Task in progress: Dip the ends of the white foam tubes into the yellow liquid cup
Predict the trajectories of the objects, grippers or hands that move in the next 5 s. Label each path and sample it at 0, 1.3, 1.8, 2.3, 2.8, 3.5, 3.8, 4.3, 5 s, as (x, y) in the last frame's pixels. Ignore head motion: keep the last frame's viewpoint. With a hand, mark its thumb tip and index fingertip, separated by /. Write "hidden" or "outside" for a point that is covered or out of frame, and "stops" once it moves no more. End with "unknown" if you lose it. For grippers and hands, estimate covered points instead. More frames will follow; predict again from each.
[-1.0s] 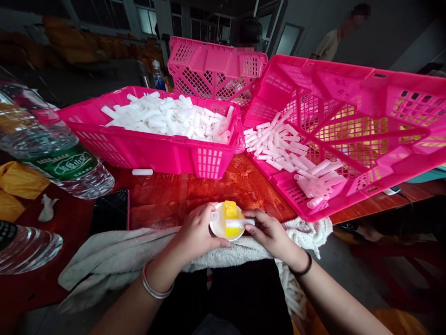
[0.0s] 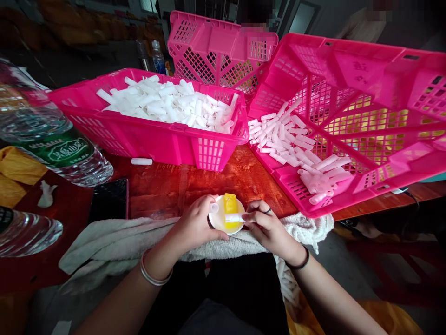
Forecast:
white plastic tube: (238, 218) (256, 241) (340, 276) hidden hidden hidden hidden hidden hidden
translucent white tube cap: (214, 207) (239, 243) (327, 275) hidden hidden hidden hidden hidden hidden
translucent white tube cap: (141, 161) (141, 161) (141, 161) hidden hidden (210, 208) (211, 206) (212, 209) (212, 211)
white plastic tube: hidden hidden hidden hidden (268, 191) (247, 198) (239, 205) (239, 209) (238, 215)
left hand: (226, 239)/(219, 202) (249, 250)/(242, 252) (167, 178)/(169, 168) unknown
right hand: (246, 223)/(241, 220) (269, 238)/(266, 246) (341, 261)/(343, 264) (277, 149)/(277, 148) (277, 195)/(267, 188) (252, 206)/(243, 198) (247, 211)/(237, 202) (243, 209)/(238, 207) (245, 218)/(238, 213)

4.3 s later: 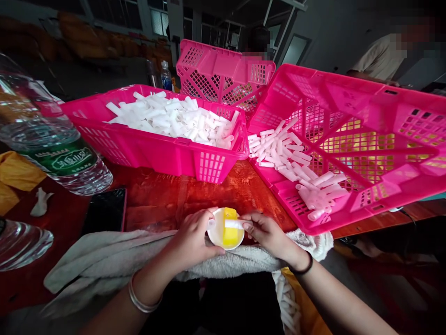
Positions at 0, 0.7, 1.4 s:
right hand: (242, 225)/(237, 222) (245, 234)/(238, 228) (246, 235)/(242, 226)

